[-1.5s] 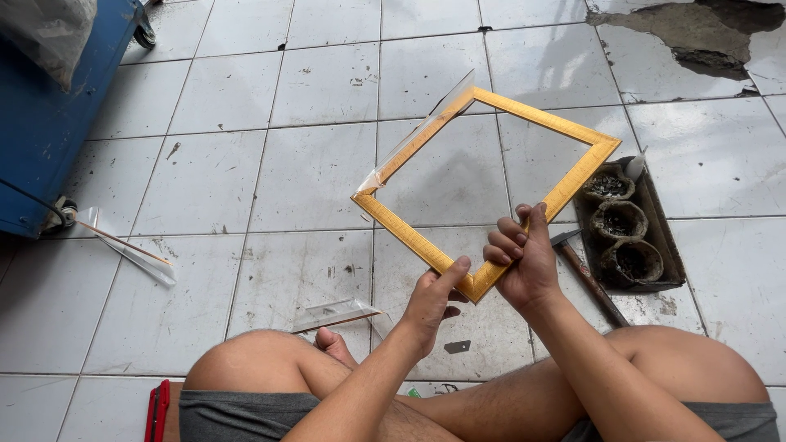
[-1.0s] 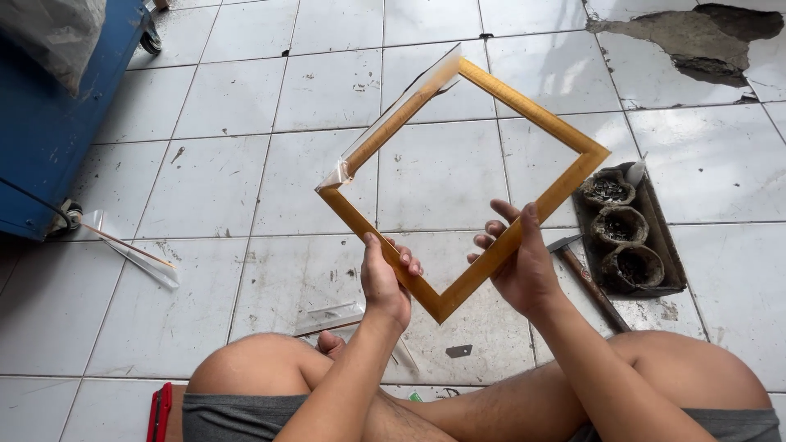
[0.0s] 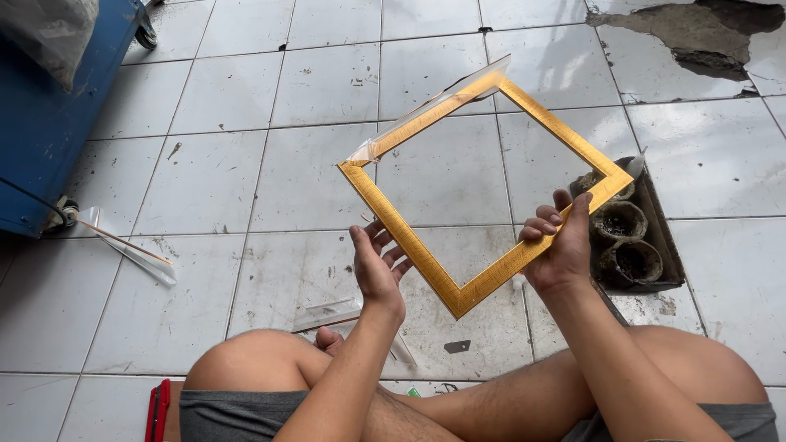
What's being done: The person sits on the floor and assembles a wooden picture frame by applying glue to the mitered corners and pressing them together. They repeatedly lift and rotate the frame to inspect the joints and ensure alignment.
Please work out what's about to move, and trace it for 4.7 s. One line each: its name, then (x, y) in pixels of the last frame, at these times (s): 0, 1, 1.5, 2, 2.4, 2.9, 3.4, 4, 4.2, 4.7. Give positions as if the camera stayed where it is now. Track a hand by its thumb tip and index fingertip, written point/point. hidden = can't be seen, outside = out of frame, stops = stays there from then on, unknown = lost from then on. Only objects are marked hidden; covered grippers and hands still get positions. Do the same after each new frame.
gold wooden picture frame: (483, 187) (502, 182) (503, 184) (500, 184) (504, 177) (522, 146) (472, 166) (407, 202) (425, 196) (444, 162)
left hand: (352, 228)/(385, 222) (488, 267)/(473, 287) (481, 267)/(471, 282) (471, 260)/(465, 283) (402, 244)/(424, 260) (512, 311)/(508, 279) (393, 229)/(410, 221) (286, 233)/(316, 230) (292, 225)/(331, 204) (426, 228)/(443, 219)
right hand: (591, 195)/(561, 194) (612, 196)/(583, 192) (608, 196)/(579, 193) (605, 195)/(576, 194) (611, 195)/(582, 193) (621, 196)/(594, 191) (506, 212)/(480, 203) (531, 197)/(504, 205) (536, 202)/(520, 203) (474, 235)/(469, 226)

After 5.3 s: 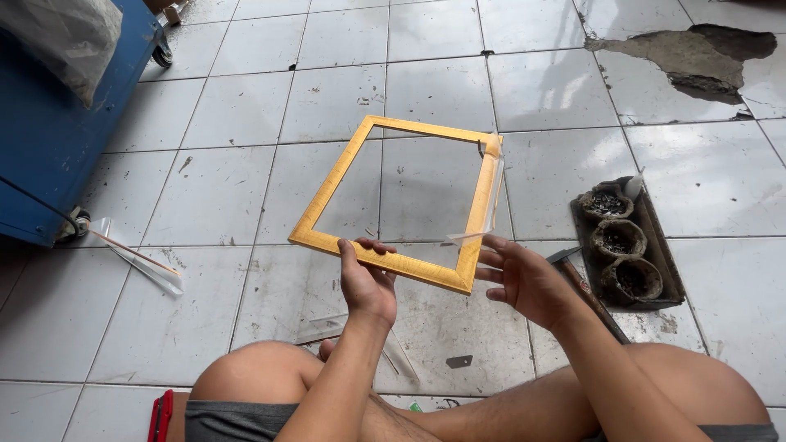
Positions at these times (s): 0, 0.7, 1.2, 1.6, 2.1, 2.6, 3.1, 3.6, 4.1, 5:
gold wooden picture frame: (408, 200) (468, 145) (484, 137) (515, 137) (532, 174) (552, 208) (557, 258) (552, 266) (550, 259) (459, 314)
left hand: (339, 243)/(364, 245) (441, 250)/(428, 247) (419, 262)/(369, 229) (456, 278)/(431, 243) (438, 279)/(434, 259) (440, 278)/(438, 258) (449, 277)/(438, 235) (449, 281)/(436, 241) (449, 280)/(437, 241) (436, 274)/(423, 260)
right hand: (494, 240)/(474, 239) (484, 252)/(481, 236) (465, 265)/(469, 247) (457, 277)/(461, 262) (493, 268)/(464, 264) (457, 291)/(452, 265) (453, 289)/(443, 271) (451, 288)/(442, 270) (451, 288)/(442, 270) (504, 279)/(482, 243)

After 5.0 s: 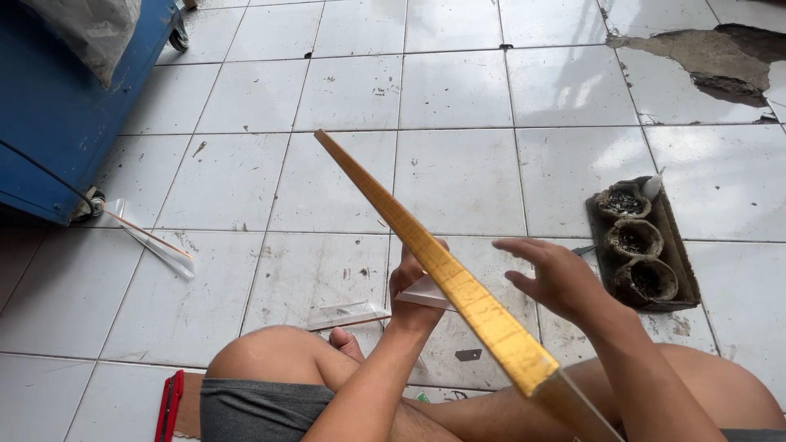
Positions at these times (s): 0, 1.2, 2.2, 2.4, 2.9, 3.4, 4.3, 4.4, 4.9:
gold wooden picture frame: (473, 307) (543, 288) (552, 304) (555, 304) (556, 303) (554, 302) (501, 232) (503, 219) (516, 180)
small white glue bottle with orange label: hidden (505, 273) (485, 281) (486, 280) (484, 280) (484, 280) (531, 279) hidden hidden
left hand: (450, 266)/(438, 251) (451, 284)/(458, 253) (448, 288)/(467, 249) (446, 288)/(467, 250) (447, 290)/(468, 251) (447, 288)/(468, 250) (441, 281)/(440, 240) (447, 275)/(440, 233) (452, 231)/(446, 232)
right hand: (519, 274)/(498, 237) (500, 281)/(491, 265) (475, 291)/(468, 280) (475, 290)/(469, 280) (471, 289)/(469, 281) (472, 288)/(470, 282) (527, 299)/(517, 256) (472, 336)/(467, 274) (557, 220)/(538, 237)

